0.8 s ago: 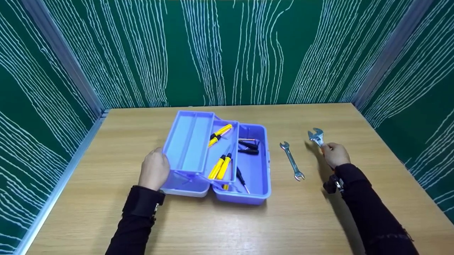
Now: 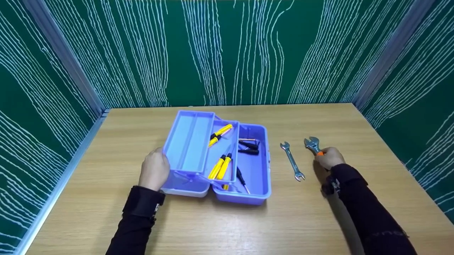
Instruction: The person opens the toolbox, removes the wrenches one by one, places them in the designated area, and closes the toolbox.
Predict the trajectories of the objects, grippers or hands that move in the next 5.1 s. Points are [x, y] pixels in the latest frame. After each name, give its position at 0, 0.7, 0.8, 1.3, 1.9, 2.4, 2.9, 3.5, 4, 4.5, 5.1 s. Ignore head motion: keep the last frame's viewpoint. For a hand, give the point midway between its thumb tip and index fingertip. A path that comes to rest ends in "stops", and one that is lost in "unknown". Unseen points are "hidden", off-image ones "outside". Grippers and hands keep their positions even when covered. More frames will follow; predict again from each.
left hand: [174, 151] [174, 152] [174, 152] [174, 152] [174, 152] [173, 149] [170, 161] [175, 171] [173, 166] [173, 152] [196, 138]
right hand: [327, 154] [327, 161] [327, 162] [322, 148] [281, 148] [275, 154] stops

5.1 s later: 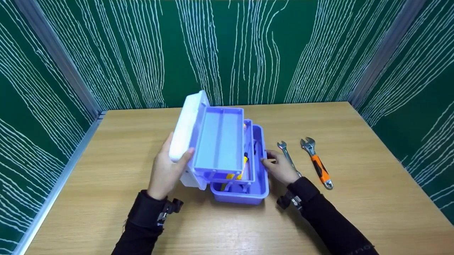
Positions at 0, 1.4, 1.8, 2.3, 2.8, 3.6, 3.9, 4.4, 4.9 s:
purple toolbox with white lid: [223, 154] [238, 155] stops
left hand: [193, 138] [270, 163] [275, 171] [276, 172] unknown
right hand: [270, 154] [274, 151] [274, 152] [275, 156] [274, 158] [287, 149] [281, 146] [275, 149] [275, 150]

